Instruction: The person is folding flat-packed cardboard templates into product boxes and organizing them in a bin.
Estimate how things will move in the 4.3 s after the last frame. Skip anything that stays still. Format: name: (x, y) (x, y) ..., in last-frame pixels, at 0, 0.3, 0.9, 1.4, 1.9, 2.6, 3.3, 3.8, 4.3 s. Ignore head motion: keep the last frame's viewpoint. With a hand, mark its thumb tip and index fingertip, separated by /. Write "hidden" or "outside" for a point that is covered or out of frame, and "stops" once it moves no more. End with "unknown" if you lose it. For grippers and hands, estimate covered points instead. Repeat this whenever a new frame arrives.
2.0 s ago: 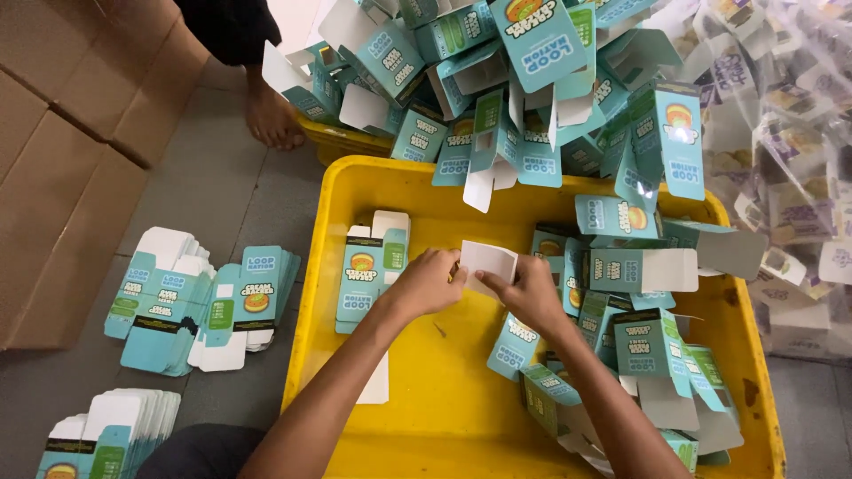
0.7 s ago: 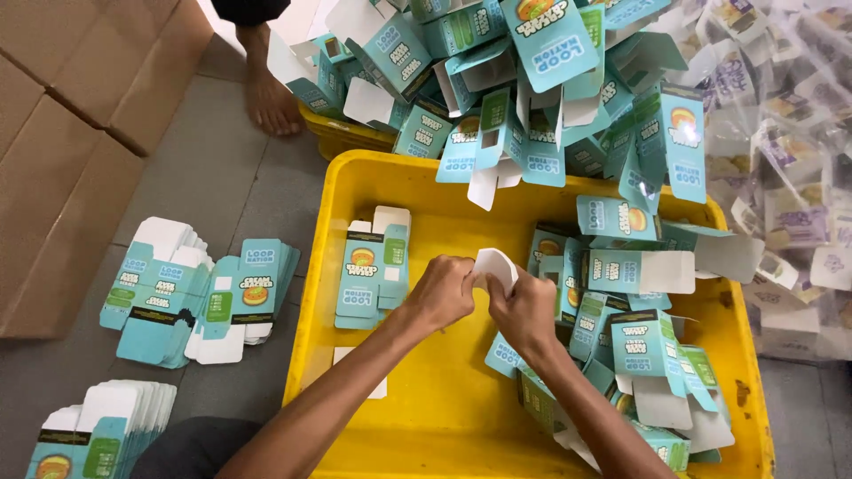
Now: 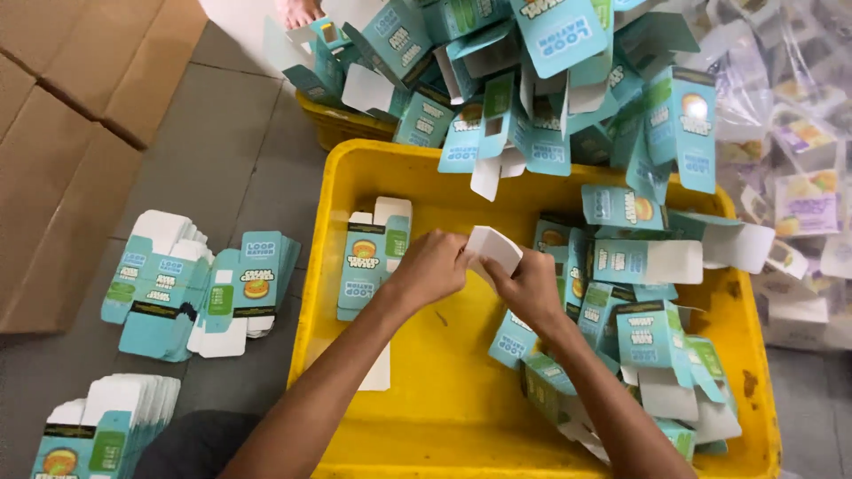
stack of white card inserts: (493, 250) (488, 252) (474, 259) (455, 271) (463, 269) (468, 280) stops
white card insert: hidden hidden hidden hidden hidden (475, 238) (497, 211) (529, 207) (536, 218)
teal cracker box: (550, 386) (550, 386) (550, 386) (550, 386) (550, 386) (550, 386) (550, 386) (563, 420) (438, 252)
left hand: (464, 252)/(457, 270) (468, 248)/(470, 240) (460, 215)/(451, 225) (438, 209)/(436, 216) (457, 257)/(450, 255) (475, 239)/(464, 236) (481, 224)/(473, 221) (508, 396)/(550, 389) (411, 279)/(421, 234)
right hand: (491, 262)/(496, 272) (486, 272)/(495, 257) (465, 292)/(486, 234) (453, 298)/(454, 248) (463, 284)/(470, 228) (493, 245)/(489, 230) (484, 242)/(504, 201) (534, 227)/(540, 199) (546, 231)/(560, 205)

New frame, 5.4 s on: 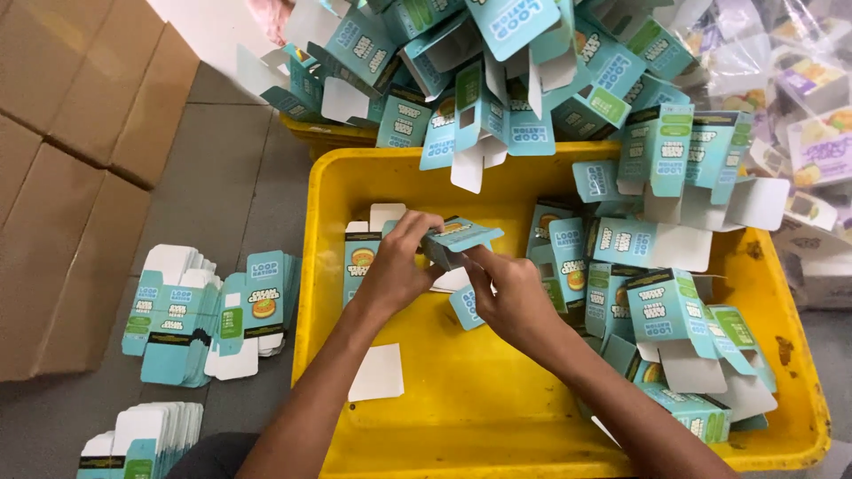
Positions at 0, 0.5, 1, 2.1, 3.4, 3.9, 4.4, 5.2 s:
teal cracker box: (455, 243) (478, 247) (481, 244) (627, 36) (628, 92) stops
teal cracker box: (469, 306) (469, 306) (469, 306) (469, 306) (477, 269) (417, 224) (422, 230) (448, 243)
left hand: (443, 264)/(445, 228) (460, 260)/(460, 237) (458, 252)/(463, 230) (469, 263)/(457, 227) (480, 317)/(474, 234) (470, 255)/(426, 211) (469, 259)/(420, 201) (465, 266)/(429, 207)
right hand: (472, 267)/(458, 260) (480, 263)/(482, 282) (468, 290)/(474, 244) (614, 96)/(613, 63) (480, 295)/(487, 236) (498, 311)/(462, 275) (471, 282)/(484, 269) (481, 272)/(481, 260)

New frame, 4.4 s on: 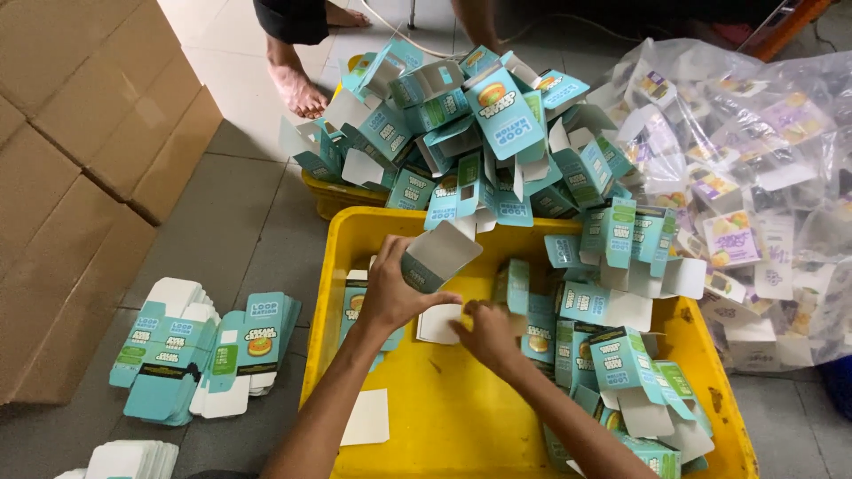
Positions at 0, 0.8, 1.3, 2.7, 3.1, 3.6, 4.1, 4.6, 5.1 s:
teal cracker box: (437, 258) (451, 273) (443, 266) (447, 249) (445, 245) (451, 246) (467, 264) (474, 264) (469, 274)
white card insert: hidden hidden (459, 300) (493, 261) (515, 248) (506, 261) (490, 269) hidden hidden
left hand: (462, 295)/(424, 243) (456, 303)/(429, 250) (447, 297)/(419, 247) (450, 293)/(423, 238) (450, 290)/(422, 236) (458, 283)/(429, 233) (476, 297)/(455, 243) (482, 291)/(469, 246) (472, 283)/(466, 255)
right hand: (453, 327)/(465, 316) (462, 319)/(463, 308) (464, 296)/(462, 289) (488, 277)/(501, 246) (503, 264)/(522, 239) (500, 267)/(512, 247) (475, 284)/(490, 248) (489, 285)/(499, 253) (504, 279)/(495, 271)

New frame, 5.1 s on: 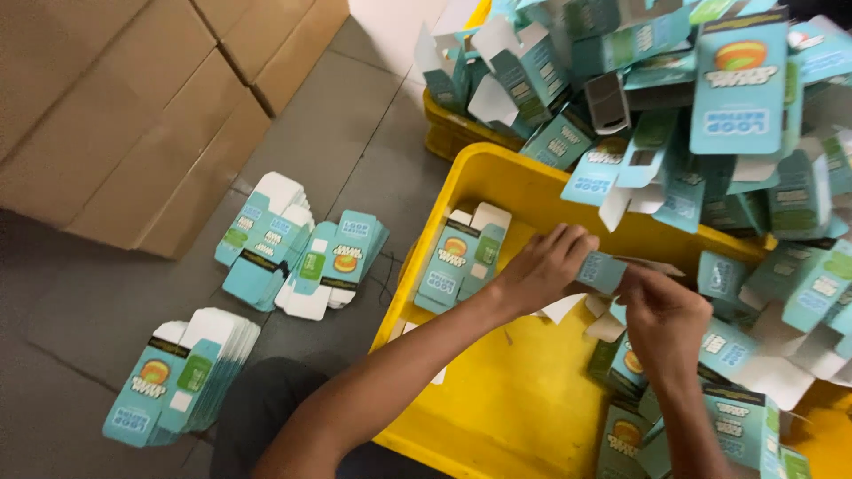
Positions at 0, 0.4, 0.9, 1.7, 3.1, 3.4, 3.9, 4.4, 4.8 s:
teal cracker box: (603, 273) (609, 277) (624, 286) (638, 268) (596, 273) stops
stack of flat teal box templates: (180, 377) (180, 377) (180, 377) (180, 377) (184, 352) (156, 250) (236, 192) (246, 178) (253, 176)
left hand: (586, 274)/(591, 243) (604, 287)/(595, 244) (592, 258)/(603, 249) (561, 279)/(600, 238) (231, 357)/(147, 316) (216, 263)/(113, 193) (256, 205)/(196, 153) (260, 203)/(219, 173) (266, 211)/(223, 182)
right hand: (631, 284)/(623, 271) (623, 291)/(627, 268) (642, 303)/(643, 285) (604, 289)/(601, 284) (569, 277)/(583, 298) (571, 282)/(585, 302) (567, 286)/(581, 300) (568, 283)/(585, 284) (568, 283)/(589, 279)

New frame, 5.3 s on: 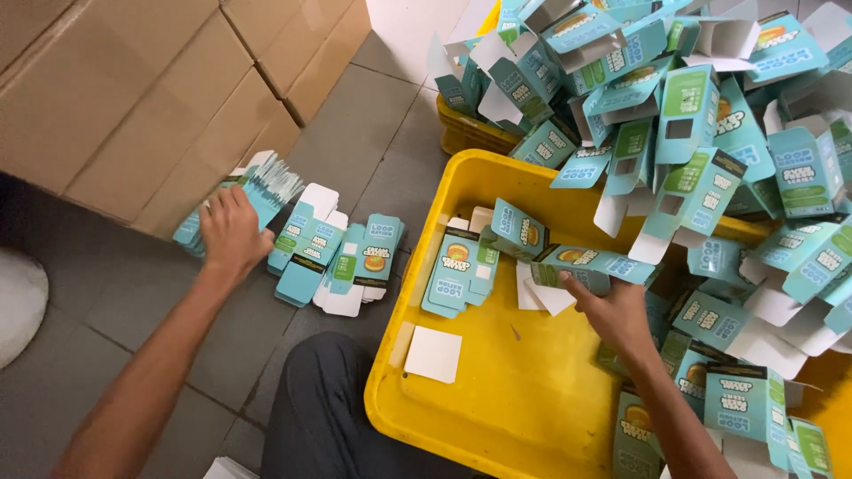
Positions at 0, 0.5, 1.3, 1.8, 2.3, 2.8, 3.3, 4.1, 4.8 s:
teal cracker box: (591, 267) (589, 274) (695, 264) (699, 260) (727, 207) (725, 240) outside hidden hidden
stack of flat teal box templates: (240, 202) (251, 218) stops
teal cracker box: hidden hidden hidden hidden (433, 159) (433, 159) (433, 159) (433, 159) (418, 37)
teal cracker box: (516, 230) (516, 230) (516, 230) (516, 230) (516, 230) (516, 230) (516, 230) (516, 230) (582, 260)
left hand: (262, 227)/(238, 194) (300, 220)/(305, 204) (570, 292)/(564, 283) (625, 207)/(627, 209) (677, 163)/(634, 189) (650, 169)/(636, 171) (667, 157)/(660, 176) (401, 199)/(419, 149) (413, 60)/(413, 66)
right hand: (561, 278)/(585, 270) (560, 286)/(585, 274) (657, 268)/(679, 288) (663, 266)/(677, 281) (700, 218)/(749, 238) (706, 245)/(740, 220) outside (546, 309)/(547, 279) (570, 283)/(600, 233)

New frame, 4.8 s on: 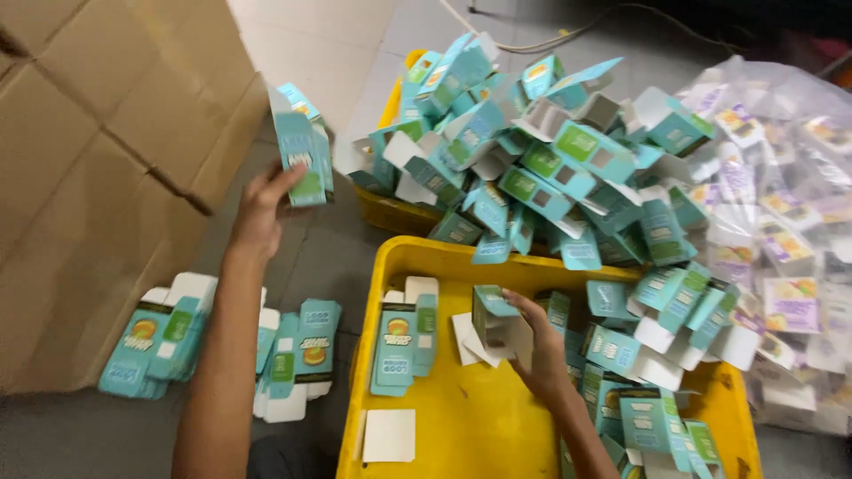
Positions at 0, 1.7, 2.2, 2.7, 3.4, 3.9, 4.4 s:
teal cracker box: (304, 153) (559, 32) stops
teal cracker box: (301, 106) (278, 108) (278, 188) (375, 141) (617, 131) hidden hidden
teal cracker box: (554, 311) (554, 311) (554, 311) (554, 311) (554, 311) (554, 311) (555, 331)
left hand: (304, 167)/(306, 164) (289, 142)/(290, 114) (292, 125)/(263, 116) (383, 125)/(395, 109) (656, 205)/(654, 199) (556, 398)/(549, 406) (578, 331)/(536, 316)

